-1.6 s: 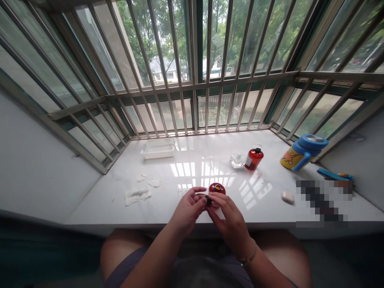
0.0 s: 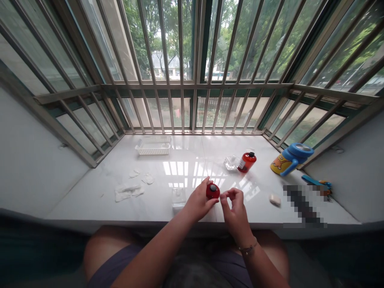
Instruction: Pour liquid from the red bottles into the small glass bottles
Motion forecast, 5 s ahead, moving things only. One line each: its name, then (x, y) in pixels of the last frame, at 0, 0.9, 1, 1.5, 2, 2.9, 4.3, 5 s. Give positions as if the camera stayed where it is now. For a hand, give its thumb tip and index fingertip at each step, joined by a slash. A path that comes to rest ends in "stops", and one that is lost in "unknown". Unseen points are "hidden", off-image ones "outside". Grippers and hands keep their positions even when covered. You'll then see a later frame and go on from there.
red bottle: (212, 192) (210, 196) (211, 196) (212, 195) (212, 194) (211, 194) (221, 184) (221, 184)
small square glass bottle: (178, 200) (178, 200) (178, 200) (178, 200) (178, 200) (178, 196) (180, 197) (188, 200)
black bottle cap: (213, 188) (213, 189) (216, 188) (216, 187) (215, 188) (215, 188) (224, 178) (224, 178)
small whitish bottle stopper: hidden hidden hidden hidden (172, 185) (178, 192) (182, 194) (190, 197)
left hand: (216, 201)/(210, 177) (177, 194)/(177, 181) (152, 187)/(155, 181) (135, 187)/(137, 183) (173, 188)/(173, 181) (183, 200)/(180, 190) (186, 202)/(180, 187) (194, 207)/(189, 190)
right hand: (220, 195)/(226, 191) (212, 189)/(211, 185) (214, 189)/(212, 185) (215, 189)/(213, 185) (215, 190)/(213, 185) (215, 190)/(212, 185) (197, 201)/(196, 190) (190, 200)/(195, 194)

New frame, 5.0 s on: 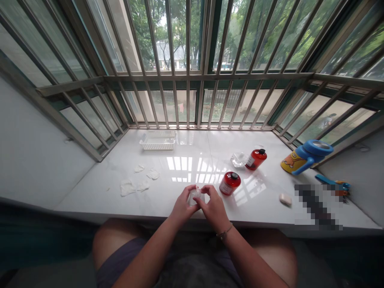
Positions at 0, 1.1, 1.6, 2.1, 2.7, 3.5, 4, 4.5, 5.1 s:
red bottle: (230, 183) (230, 183) (230, 183) (230, 183) (258, 175) (243, 165) stops
red bottle: (256, 159) (256, 159) (256, 159) (256, 159) (256, 159) (256, 159) (256, 159) (252, 161) (197, 165)
small square glass bottle: (195, 197) (197, 197) (195, 198) (199, 198) (231, 176) stops
small square glass bottle: (238, 161) (238, 161) (238, 161) (238, 161) (238, 161) (233, 159) (192, 169) (184, 172) (184, 172)
black bottle cap: (234, 176) (234, 176) (234, 176) (234, 176) (261, 165) (259, 155) (258, 150) stops
small whitish bottle stopper: (196, 194) (197, 194) (196, 194) (198, 195) (230, 173) (231, 152) stops
small whitish bottle stopper: (240, 156) (240, 156) (240, 156) (240, 156) (240, 156) (210, 161) (193, 164) (184, 167) (184, 167)
left hand: (201, 204)/(196, 187) (201, 205)/(195, 187) (200, 204)/(196, 187) (204, 205)/(197, 187) (237, 182)/(230, 168) (176, 200)/(177, 204) (179, 201)/(181, 204) (179, 202)/(181, 206) (180, 203)/(181, 207)
right hand: (197, 197)/(202, 191) (203, 203)/(208, 191) (201, 199)/(202, 190) (210, 192)/(210, 184) (256, 171)/(255, 164) (237, 153)/(239, 154) (201, 157)/(200, 153) (247, 150)/(253, 152) (218, 168)/(219, 155)

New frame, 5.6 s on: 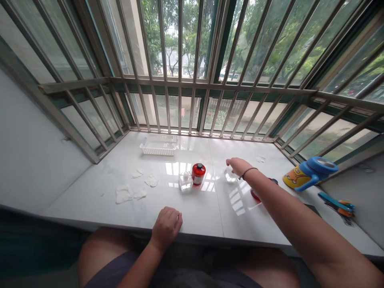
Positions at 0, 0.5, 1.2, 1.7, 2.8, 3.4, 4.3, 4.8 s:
red bottle: (256, 194) (264, 190) (255, 171) stops
red bottle: (199, 174) (199, 174) (199, 174) (209, 184) (214, 184) stops
small square glass bottle: (186, 182) (186, 182) (186, 182) (187, 181) (185, 185) (185, 196) (183, 195) (182, 194)
black bottle cap: (199, 166) (199, 166) (199, 166) (213, 176) (218, 176) stops
small whitish bottle stopper: (186, 177) (186, 177) (186, 177) (187, 176) (186, 180) (184, 188) stops
left hand: (179, 214)/(180, 220) (179, 215)/(180, 220) (180, 194)/(179, 188) (188, 179)/(188, 173) (187, 184)/(188, 177) (186, 191)/(186, 183) (185, 192)/(186, 185) (185, 192)/(181, 187)
right hand: (233, 172)/(227, 165) (258, 187)/(258, 176) (205, 171)/(207, 160) (208, 175)/(208, 173) (214, 265)/(210, 269) (208, 280)/(204, 281) (199, 270)/(198, 269) unknown

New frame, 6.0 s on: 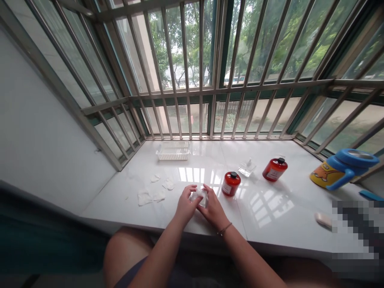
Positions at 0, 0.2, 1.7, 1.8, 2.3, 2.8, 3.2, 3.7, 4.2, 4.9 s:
red bottle: (231, 184) (231, 184) (231, 184) (231, 184) (231, 184) (231, 183) (225, 197) (227, 202) stops
black bottle cap: (234, 175) (234, 175) (234, 175) (234, 175) (234, 175) (233, 174) (228, 191) (230, 196) stops
small whitish bottle stopper: (199, 191) (198, 194) (194, 187) (190, 186) hidden hidden hidden hidden hidden hidden
left hand: (200, 198)/(198, 192) (204, 201)/(199, 190) (196, 190)/(195, 186) (192, 190)/(191, 184) (153, 199)/(157, 192) (170, 191)/(171, 184) (214, 201)/(214, 187) (229, 204)/(227, 192) (230, 205)/(228, 193) (232, 203)/(233, 192)
right hand: (197, 204)/(203, 186) (198, 205)/(203, 187) (196, 205)/(204, 186) (196, 205)/(204, 186) (196, 205)/(203, 186) (225, 182)/(234, 171) (220, 196)/(224, 185) (221, 201)/(226, 191) stops

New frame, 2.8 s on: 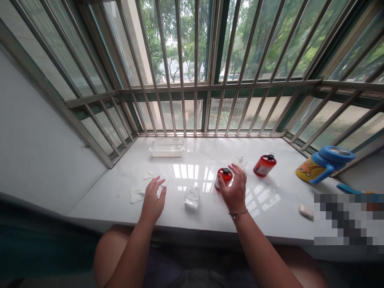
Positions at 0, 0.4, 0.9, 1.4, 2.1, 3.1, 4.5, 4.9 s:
red bottle: (223, 179) (217, 193) (220, 197) (220, 196) (220, 195) (220, 196) (221, 190) (221, 190)
black bottle cap: (226, 170) (221, 187) (222, 191) (223, 192) (223, 190) (223, 190) (190, 210) (194, 215)
left hand: (164, 188)/(165, 180) (207, 197)/(207, 183) (221, 199)/(219, 188) (222, 200)/(220, 189) (224, 198)/(225, 188) (223, 195)/(223, 188) (187, 204)/(190, 208) (191, 209)/(195, 221)
right hand: (218, 178)/(227, 167) (212, 192)/(217, 181) (214, 196)/(219, 187) (213, 196)/(219, 187) (214, 196)/(219, 187) (214, 197)/(219, 187) (188, 215)/(187, 204) (192, 220)/(192, 211)

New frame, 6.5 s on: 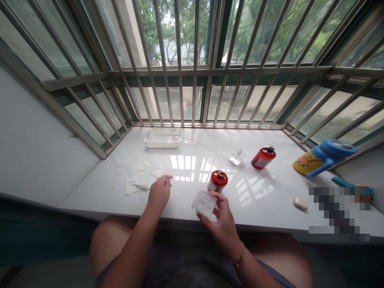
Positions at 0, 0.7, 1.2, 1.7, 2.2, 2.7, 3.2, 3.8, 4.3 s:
red bottle: (217, 182) (215, 187) (199, 197) (198, 196) (200, 199) (203, 201) stops
small square glass bottle: (205, 204) (249, 195) (228, 196) (222, 198) (223, 201) (227, 200) stops
left hand: (168, 178)/(173, 179) (224, 198)/(219, 181) (208, 209)/(202, 185) (203, 212)/(201, 186) (206, 217)/(205, 189) (210, 216)/(207, 189) (211, 216)/(207, 189) (211, 216)/(207, 189) (212, 219)/(207, 189)
right hand: (200, 214)/(210, 196) (242, 201)/(256, 190) (223, 204)/(235, 188) (220, 207)/(224, 188) (221, 211)/(221, 190) (226, 210)/(220, 186) (227, 209)/(219, 185) stops

